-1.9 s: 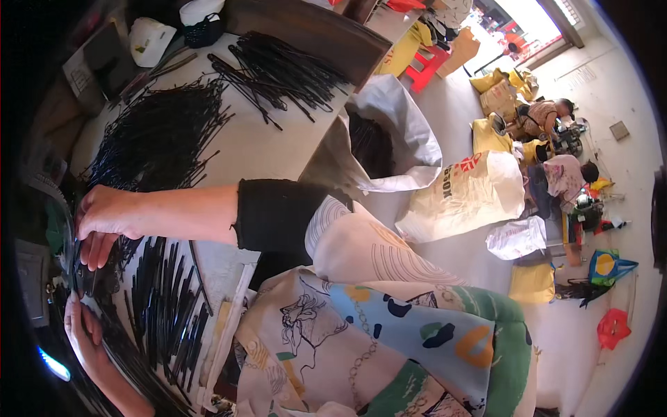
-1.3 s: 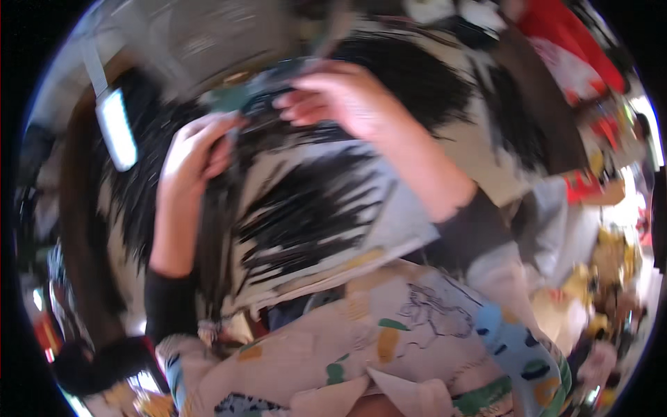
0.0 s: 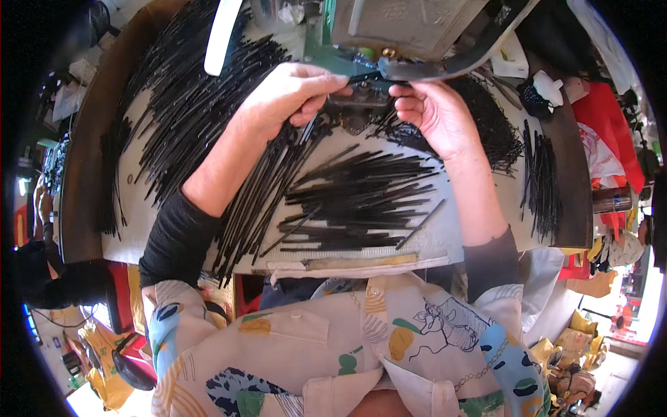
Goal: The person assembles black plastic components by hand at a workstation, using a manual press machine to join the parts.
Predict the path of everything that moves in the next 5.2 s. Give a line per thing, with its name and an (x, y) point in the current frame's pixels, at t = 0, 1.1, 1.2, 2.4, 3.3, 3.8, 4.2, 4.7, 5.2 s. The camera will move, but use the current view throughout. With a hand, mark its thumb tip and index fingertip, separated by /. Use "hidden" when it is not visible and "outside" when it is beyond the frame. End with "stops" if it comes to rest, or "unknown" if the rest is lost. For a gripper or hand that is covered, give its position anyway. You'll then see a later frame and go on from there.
black folded umbrella rib assembly: (339, 83) (395, 140) (396, 140) (380, 162) (388, 158) (392, 154) (380, 160) (378, 159) (376, 157)
thin black rod with plastic tip: hidden hidden hidden (310, 158) (312, 158) (312, 158) (311, 157) (318, 154) (328, 158)
left hand: (345, 79)/(344, 96) (318, 106)/(305, 102) (316, 106)/(304, 104) (352, 89)/(359, 82) (355, 86)/(362, 77) (354, 84)/(363, 75) (351, 83)/(351, 92) (359, 82)/(360, 97) (364, 82)/(361, 105)
right hand: (421, 80)/(406, 79) (385, 136)/(376, 124) (384, 137)/(374, 125) (373, 148)/(360, 131) (379, 140)/(364, 125) (383, 140)/(368, 125) (376, 135)/(365, 131) (377, 118)/(365, 119) (374, 111)/(366, 116)

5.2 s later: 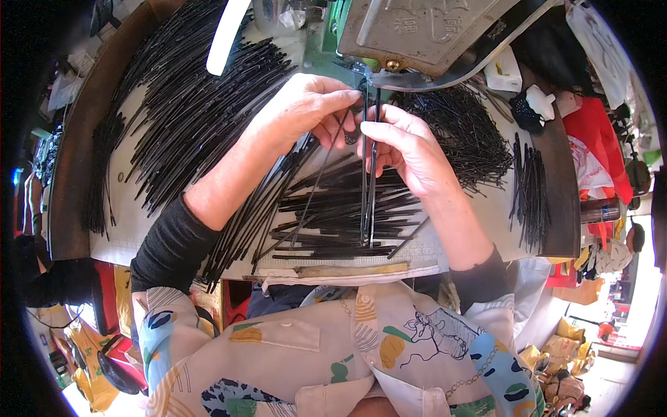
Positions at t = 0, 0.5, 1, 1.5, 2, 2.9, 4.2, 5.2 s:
black folded umbrella rib assembly: (370, 167) (365, 166) (364, 165) (371, 165) (490, 179) hidden hidden hidden
thin black rod with plastic tip: (322, 167) (324, 166) (325, 166) (323, 168) (490, 179) hidden hidden hidden
short thin black wire link: hidden hidden hidden hidden hidden (392, 141) (365, 123) (374, 108)
short black strut: hidden hidden hidden hidden hidden (324, 155) (327, 134) (331, 109)
left hand: (362, 93)/(357, 115) (362, 92)/(353, 119) (363, 94)/(349, 122) (363, 92)/(354, 117) (342, 144)/(332, 148) (343, 145)/(344, 131) (350, 121)/(341, 138) (353, 103)/(344, 120)
right hand: (370, 121)/(361, 126) (368, 121)/(358, 127) (366, 121)/(358, 128) (370, 121)/(360, 127) (481, 150)/(468, 146) (408, 147)/(412, 142) (372, 141)/(369, 141) (381, 118)/(373, 119)

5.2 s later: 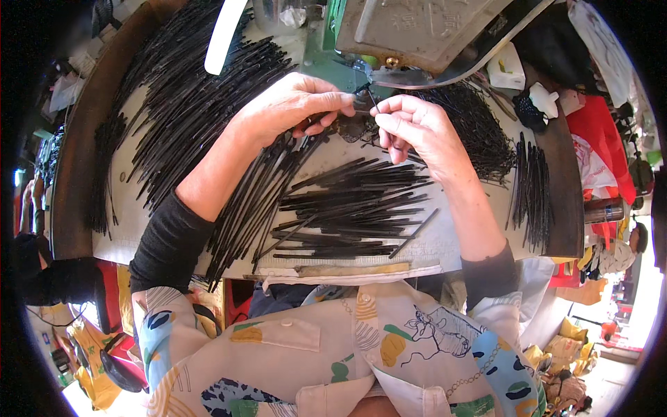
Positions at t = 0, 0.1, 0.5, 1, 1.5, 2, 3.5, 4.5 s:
short thin black wire link: (375, 106) (375, 107) (377, 109) (383, 109) (402, 104) (405, 101) hidden hidden
short black strut: (331, 107) (332, 108) (332, 108) (335, 111) (377, 129) (399, 135) hidden hidden
long black umbrella rib: hidden hidden hidden hidden hidden (230, 134) (278, 126) (288, 122)
left hand: (353, 101)/(344, 119) (353, 100)/(345, 118) (353, 99)/(346, 116) (359, 97)/(357, 117) (339, 110)/(327, 115) (274, 98)/(268, 93) (326, 104)/(321, 91) (338, 101)/(332, 88)
right hand: (382, 116)/(374, 117) (382, 116)/(374, 117) (383, 117)/(375, 118) (389, 116)/(381, 111) (425, 95)/(410, 92) (423, 94)/(407, 92) unknown

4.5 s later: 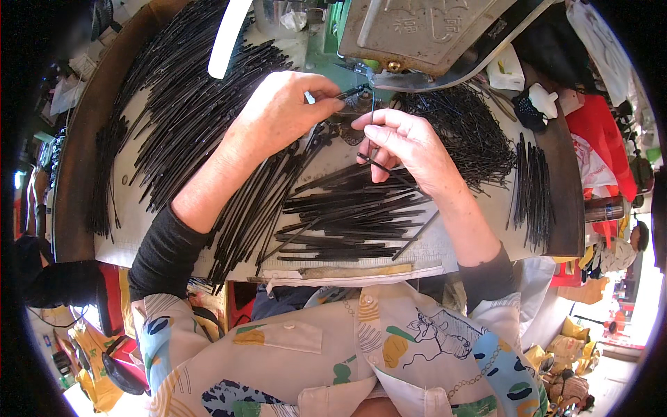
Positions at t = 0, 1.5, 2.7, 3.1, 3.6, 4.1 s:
short black strut: hidden (378, 175) (380, 122) (382, 124) (384, 124) (387, 121)
long black umbrella rib: (290, 125) (291, 128) (327, 132) (329, 134) (332, 134) (335, 129)
left hand: (339, 104)/(334, 91) (340, 108)/(336, 96) (348, 139)/(336, 146) (350, 143)/(334, 151) (350, 142)/(334, 150) (353, 133)/(343, 144)

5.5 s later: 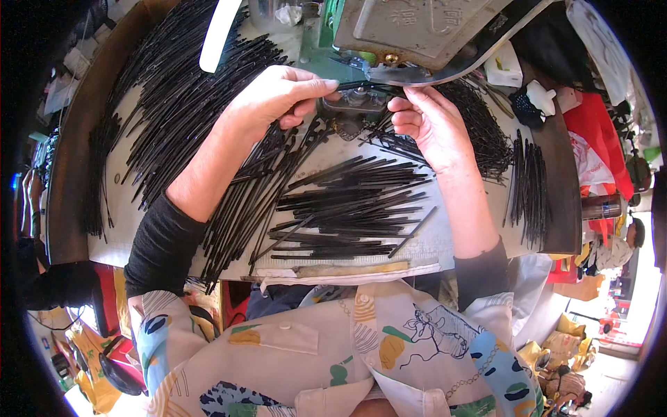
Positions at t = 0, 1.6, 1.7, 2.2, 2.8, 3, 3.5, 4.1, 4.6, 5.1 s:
long black umbrella rib: (325, 92) (377, 148) (376, 147) (373, 149) (368, 158) (360, 162) stops
left hand: (337, 83)/(331, 100) (237, 128)/(231, 115) (238, 112)/(234, 93) (254, 152)/(247, 142) (282, 119)/(279, 107) (282, 120)/(278, 107) (290, 116)/(281, 107) (293, 119)/(281, 106) (280, 109)/(276, 101) (277, 118)/(275, 107)
right hand: (415, 89)/(401, 89) (370, 142)/(357, 136) (366, 142)/(355, 137) (363, 145)/(355, 143) (356, 151)/(345, 142) (349, 155)/(336, 146) (354, 152)/(340, 142) stops

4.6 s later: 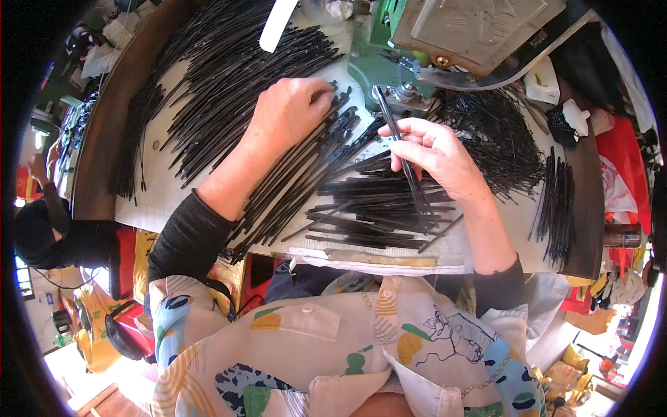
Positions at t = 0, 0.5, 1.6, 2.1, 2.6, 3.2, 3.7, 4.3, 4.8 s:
long black umbrella rib: (404, 156) (405, 159) (420, 151) (429, 145) (420, 152) (409, 164) (421, 163) (429, 152) (428, 152)
thin black rod with plastic tip: hidden (278, 139) (298, 128) (305, 130) (290, 136) (283, 138) (295, 112) (50, 257) hidden
left hand: (328, 98)/(323, 91) (324, 106)/(323, 95) (337, 91)/(337, 90) (340, 94)/(341, 90) (334, 91)/(341, 83) (325, 83)/(329, 76) (322, 62)/(329, 55) unknown
right hand: (395, 146)/(382, 137) (396, 145)/(383, 135) (411, 135)/(399, 125) (419, 125)/(411, 113) (414, 129)/(403, 120) (402, 143)/(391, 130) (411, 133)/(399, 125) (416, 119)/(405, 111) (417, 119)/(406, 105)

